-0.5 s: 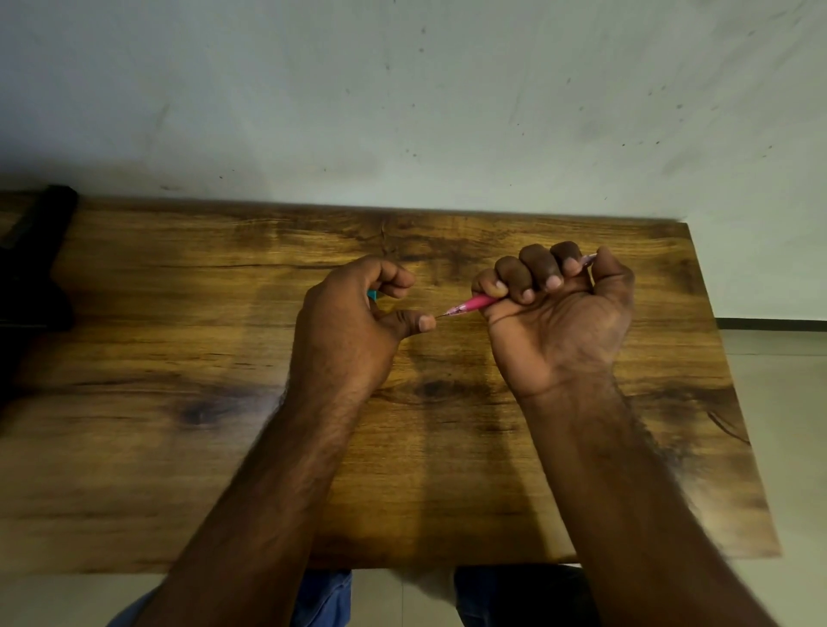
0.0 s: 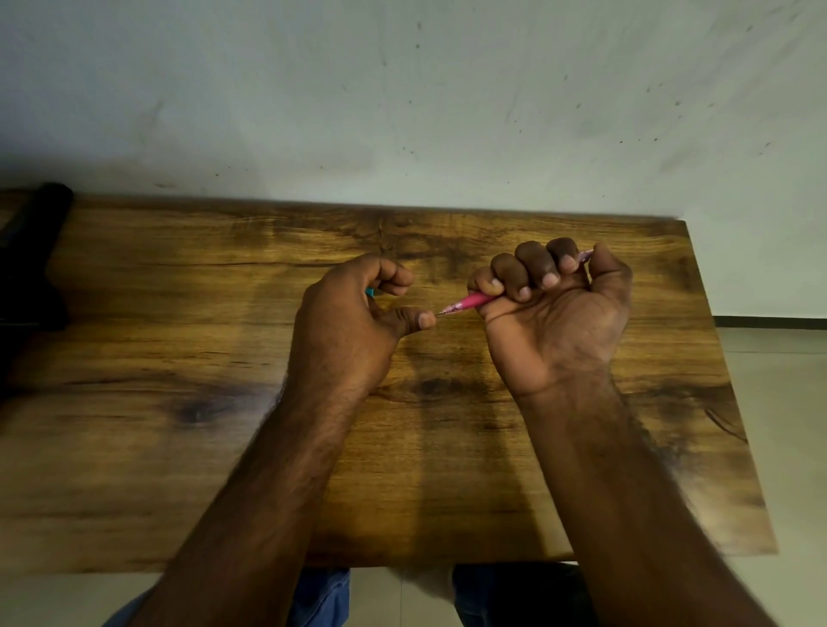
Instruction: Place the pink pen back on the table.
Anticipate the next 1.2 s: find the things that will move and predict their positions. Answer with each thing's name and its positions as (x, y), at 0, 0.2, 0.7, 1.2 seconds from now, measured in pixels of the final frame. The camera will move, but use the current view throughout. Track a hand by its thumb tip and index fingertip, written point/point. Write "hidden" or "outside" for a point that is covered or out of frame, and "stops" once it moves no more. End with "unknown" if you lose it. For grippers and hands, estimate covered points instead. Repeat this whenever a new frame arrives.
pink pen: (517, 282) (519, 281) (510, 275) (440, 310)
left hand: (435, 315)/(411, 277) (433, 315)/(411, 277) (388, 291)/(389, 266) (374, 304)/(370, 277)
right hand: (587, 243)/(565, 269) (592, 242)/(564, 268) (540, 249)/(517, 226) (440, 285)/(445, 258)

